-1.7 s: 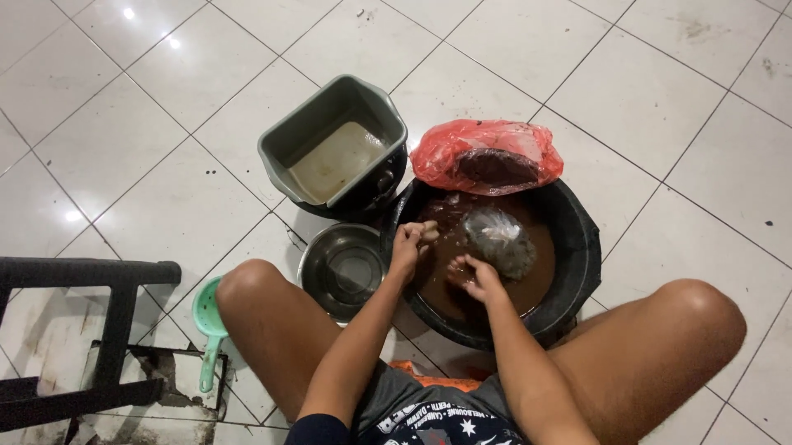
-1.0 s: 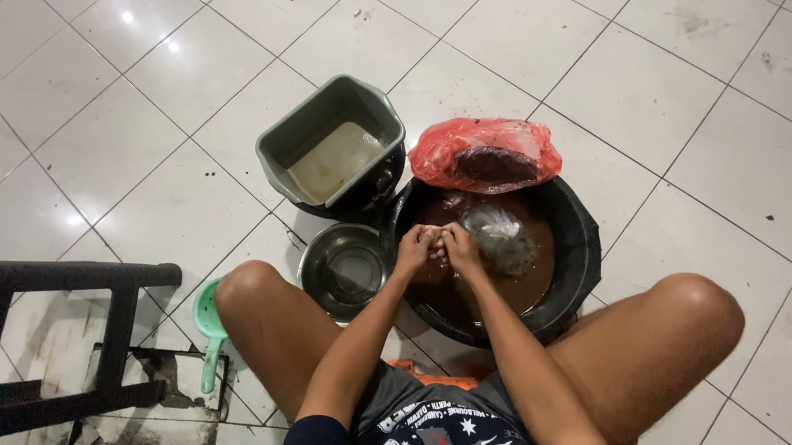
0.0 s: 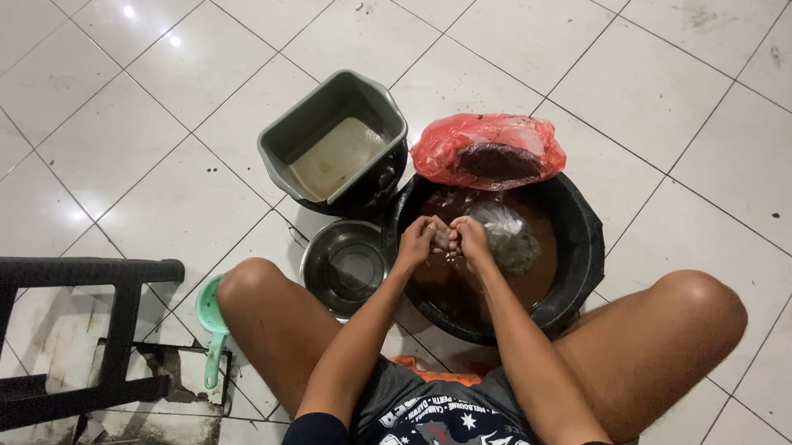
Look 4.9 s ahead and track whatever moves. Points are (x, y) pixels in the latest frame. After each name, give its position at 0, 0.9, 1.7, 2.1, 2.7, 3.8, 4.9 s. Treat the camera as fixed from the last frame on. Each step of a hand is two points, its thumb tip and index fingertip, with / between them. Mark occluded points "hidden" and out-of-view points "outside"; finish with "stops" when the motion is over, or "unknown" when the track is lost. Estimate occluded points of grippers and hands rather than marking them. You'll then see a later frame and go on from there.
small pale piece of raw squid: (442, 236) (441, 239) (438, 229) (443, 230) (444, 227) (436, 221) (445, 223)
right hand: (458, 224)/(451, 224) (457, 223)/(453, 225) (448, 223)/(452, 222) (454, 221)/(452, 220) (465, 219)/(457, 219) (436, 239)/(438, 216) (455, 215)/(447, 211)

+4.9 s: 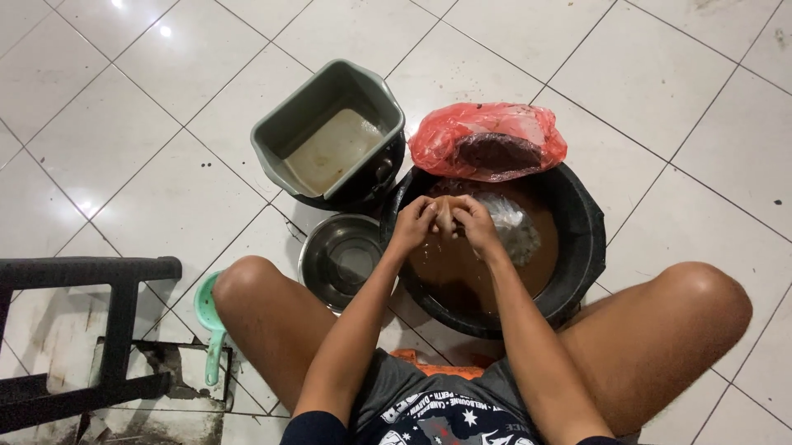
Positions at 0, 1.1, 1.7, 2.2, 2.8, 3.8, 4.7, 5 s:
small pale piece of raw squid: (444, 215) (443, 210) (443, 212) (441, 212) (422, 201) (439, 212) (444, 221) (448, 225)
left hand: (435, 204)/(438, 207) (439, 212)/(439, 212) (437, 215)/(438, 210) (438, 216)/(437, 210) (417, 197)/(417, 203) (428, 208)/(430, 214) (428, 214)/(422, 221) (438, 225)/(435, 219)
right hand: (454, 207)/(445, 202) (449, 204)/(447, 200) (450, 203)/(447, 204) (451, 206)/(446, 207) (474, 262)/(477, 266) (449, 215)/(450, 212) (457, 219)/(454, 210) (468, 216)/(461, 210)

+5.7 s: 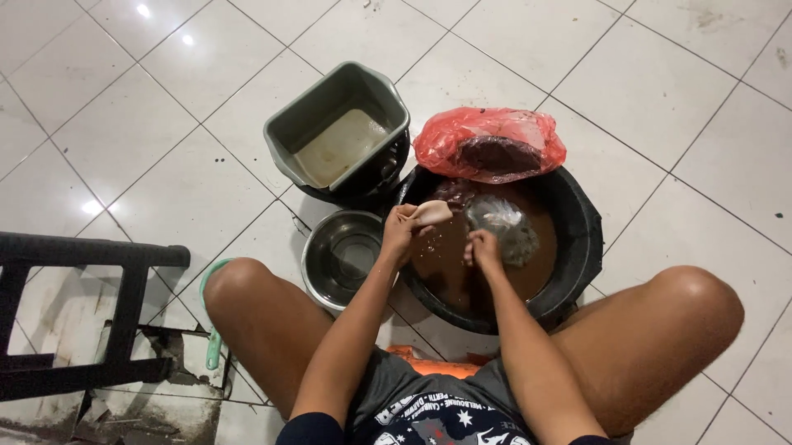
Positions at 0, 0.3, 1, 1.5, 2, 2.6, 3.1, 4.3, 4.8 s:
left hand: (420, 218)/(413, 210) (419, 223)/(412, 220) (424, 226)/(423, 222) (432, 227)/(431, 213) (413, 217)/(418, 210) (434, 228)/(439, 225) (426, 219)/(433, 219) (434, 230)/(434, 223) (434, 236)/(433, 225)
right hand: (474, 238)/(469, 236) (476, 264)/(479, 261) (437, 225)/(442, 209) (447, 207)/(444, 201) (460, 229)/(459, 226) (449, 220)/(454, 209) (469, 214)/(468, 224) (483, 267)/(484, 265) (444, 222)/(440, 220)

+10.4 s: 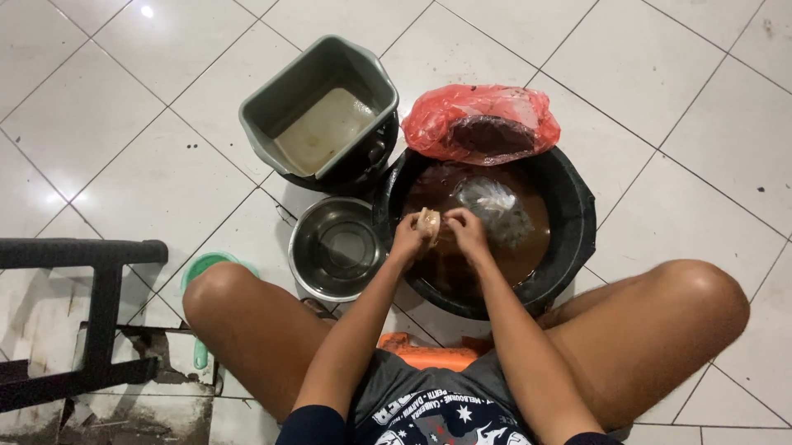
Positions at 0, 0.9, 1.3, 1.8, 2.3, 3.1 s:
right hand: (450, 221)/(447, 217) (436, 218)/(437, 217) (459, 226)/(457, 237) (455, 233)/(449, 238) (456, 230)/(457, 224) (433, 218)/(442, 204)

